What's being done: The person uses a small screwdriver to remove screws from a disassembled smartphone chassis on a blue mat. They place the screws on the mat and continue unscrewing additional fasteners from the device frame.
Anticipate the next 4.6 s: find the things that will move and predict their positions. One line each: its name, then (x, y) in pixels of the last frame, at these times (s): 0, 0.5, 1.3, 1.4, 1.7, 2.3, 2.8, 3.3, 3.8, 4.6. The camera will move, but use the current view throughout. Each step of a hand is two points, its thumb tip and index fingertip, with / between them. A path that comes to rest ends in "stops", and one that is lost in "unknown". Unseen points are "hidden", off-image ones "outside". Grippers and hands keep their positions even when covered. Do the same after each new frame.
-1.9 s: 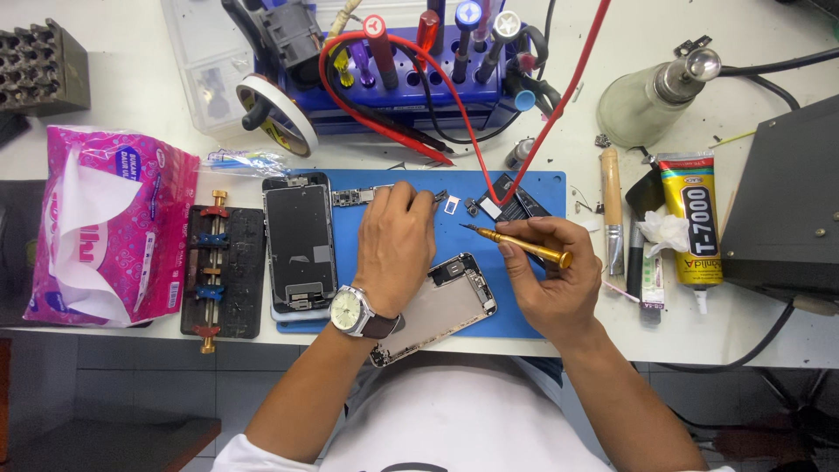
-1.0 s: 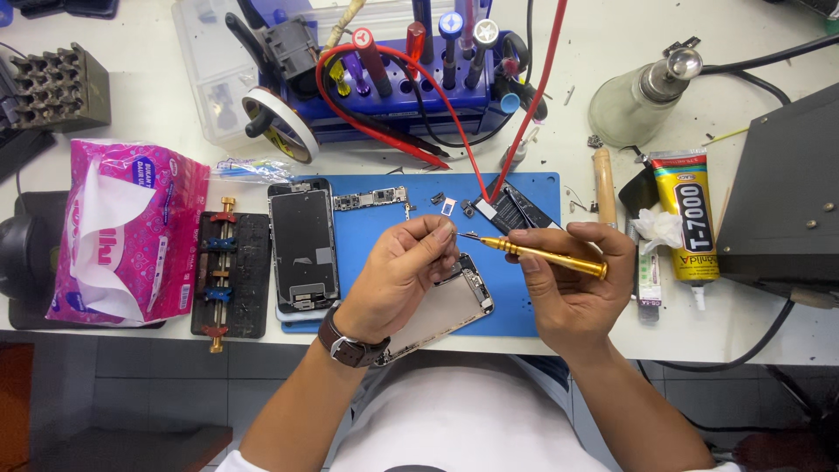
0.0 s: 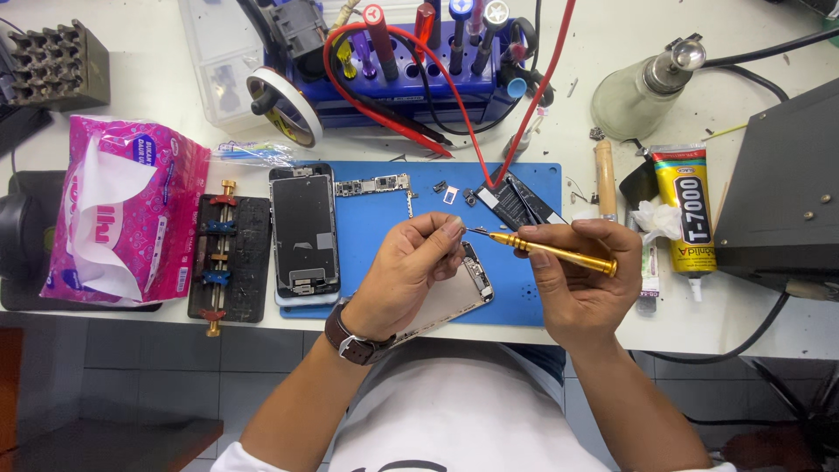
gold precision screwdriver: (551, 252) (545, 256) (544, 247) (549, 247) (561, 255) (549, 272) (531, 284) (523, 282) (499, 275) (494, 272)
left hand: (454, 222)/(462, 236) (450, 227)/(458, 241) (437, 222)/(455, 234) (433, 224)/(455, 233) (447, 275)/(458, 267) (450, 280)/(469, 274) (452, 282)/(468, 277) stops
right hand: (538, 253)/(577, 226) (532, 258)/(571, 230) (535, 246)/(571, 221) (543, 246)/(578, 216) (550, 252)/(584, 223) (539, 274)/(571, 237) (518, 287)/(531, 249) (512, 285)/(524, 248) (482, 279)/(473, 256) (481, 277)/(467, 258)

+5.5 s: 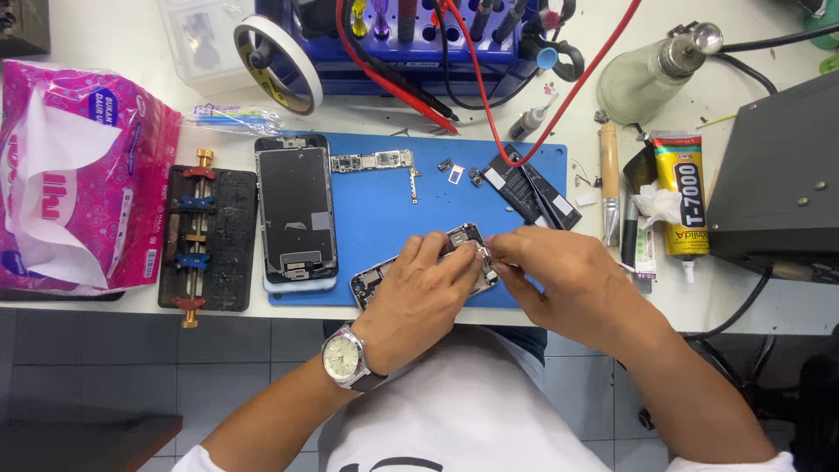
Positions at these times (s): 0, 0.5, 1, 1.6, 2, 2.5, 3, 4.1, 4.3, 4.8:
gold precision screwdriver: (509, 260) (514, 255) (512, 257) (520, 250) (522, 250) (526, 247) (526, 240) (515, 241) (511, 243) (506, 241)
right hand: (502, 262)/(485, 251) (502, 259)/(499, 246) (489, 264)/(489, 246) (501, 261)/(501, 231) (505, 261)/(504, 228) (510, 261)/(513, 223) (507, 253)/(515, 213) (498, 248)/(491, 222) (498, 253)/(483, 223) (492, 247)/(485, 230)

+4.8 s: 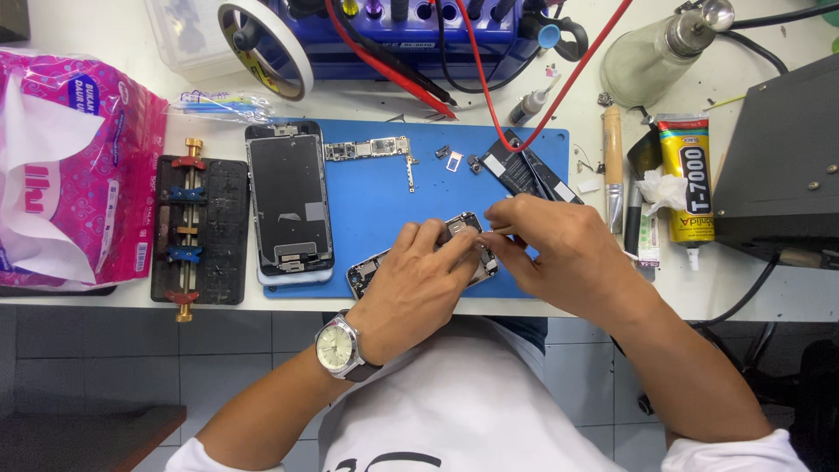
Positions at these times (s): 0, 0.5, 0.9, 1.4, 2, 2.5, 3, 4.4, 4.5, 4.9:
gold precision screwdriver: (507, 231) (507, 233) (507, 233) (513, 227) (519, 229) (530, 224) (547, 210) (554, 210) (554, 211) (544, 203)
left hand: (464, 268)/(474, 254) (464, 268)/(475, 254) (467, 266)/(474, 253) (467, 267)/(474, 254) (468, 267)/(475, 253) (465, 266)/(473, 255) (468, 266)/(474, 255) (472, 269)/(475, 252) (472, 268)/(472, 256) (448, 227)/(444, 209)
right hand: (493, 237)/(486, 219) (496, 237)/(493, 217) (490, 242)/(483, 215) (495, 235)/(496, 200) (502, 240)/(498, 201) (514, 238)/(513, 183) (531, 219)/(552, 160) (535, 219)/(560, 163) (537, 220)/(561, 163) (523, 208)/(556, 155)

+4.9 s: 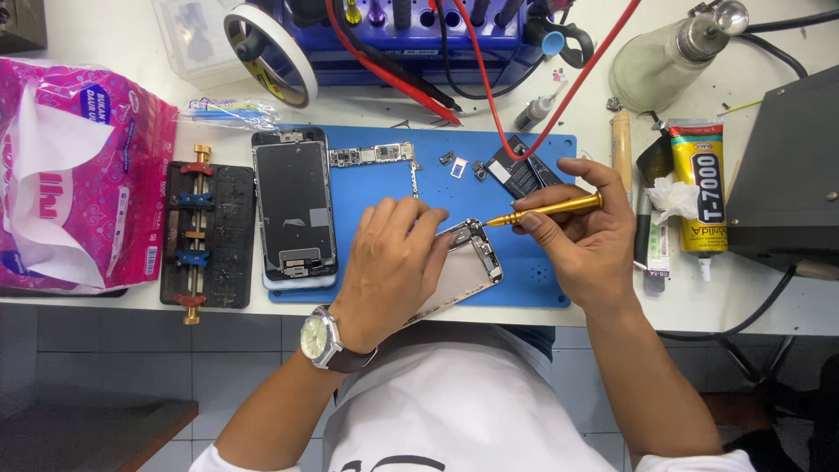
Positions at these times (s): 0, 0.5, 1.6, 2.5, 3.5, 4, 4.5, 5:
gold precision screwdriver: (548, 211) (542, 203) (557, 193) (554, 194) (548, 203) (553, 203) stops
left hand: (450, 235)/(446, 217) (459, 223)/(458, 223) (438, 204)/(439, 203) (419, 185)/(432, 171) (407, 210)/(417, 197) (424, 191)/(436, 180) (451, 175)/(456, 173) (440, 175)/(444, 177)
right hand: (527, 216)/(561, 163) (526, 205)/(557, 156) (552, 183)/(576, 173) (546, 187)/(574, 170) (538, 199)/(565, 176) (542, 198)/(571, 174) (546, 200)/(575, 177) (550, 200)/(580, 177)

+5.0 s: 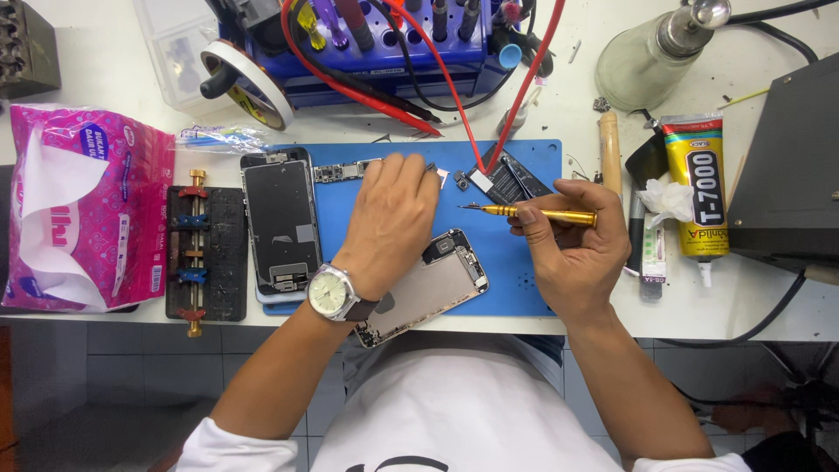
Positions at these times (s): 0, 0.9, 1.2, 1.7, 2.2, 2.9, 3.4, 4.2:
left hand: (420, 187)/(426, 187) (402, 192)/(408, 190) (392, 194)/(407, 188) (394, 194)/(419, 178) (392, 198)/(407, 188) (398, 208)/(410, 208) (403, 206)/(412, 205) (412, 198)/(414, 204)

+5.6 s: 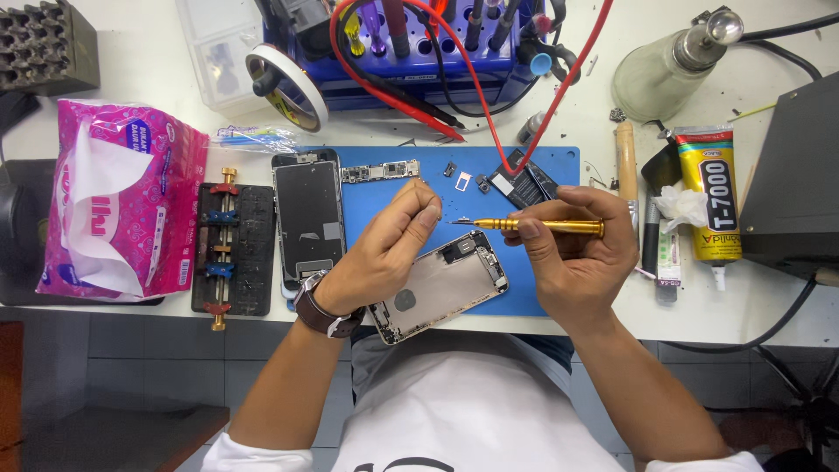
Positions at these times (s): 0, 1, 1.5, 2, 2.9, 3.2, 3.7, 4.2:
gold precision screwdriver: (536, 226) (541, 233) (540, 231) (551, 231) (547, 245) (544, 248) (537, 250) (509, 257)
left hand: (430, 206)/(440, 233) (443, 218)/(449, 240) (443, 214)/(448, 239) (435, 219)/(446, 232) (476, 289)/(484, 269) stops
right hand: (524, 221)/(559, 192) (529, 227)/(562, 199) (527, 226)/(562, 198) (538, 225)/(578, 195) (529, 245)/(546, 208) (524, 245)/(537, 210) (516, 248)/(527, 215) (503, 261)/(495, 252)

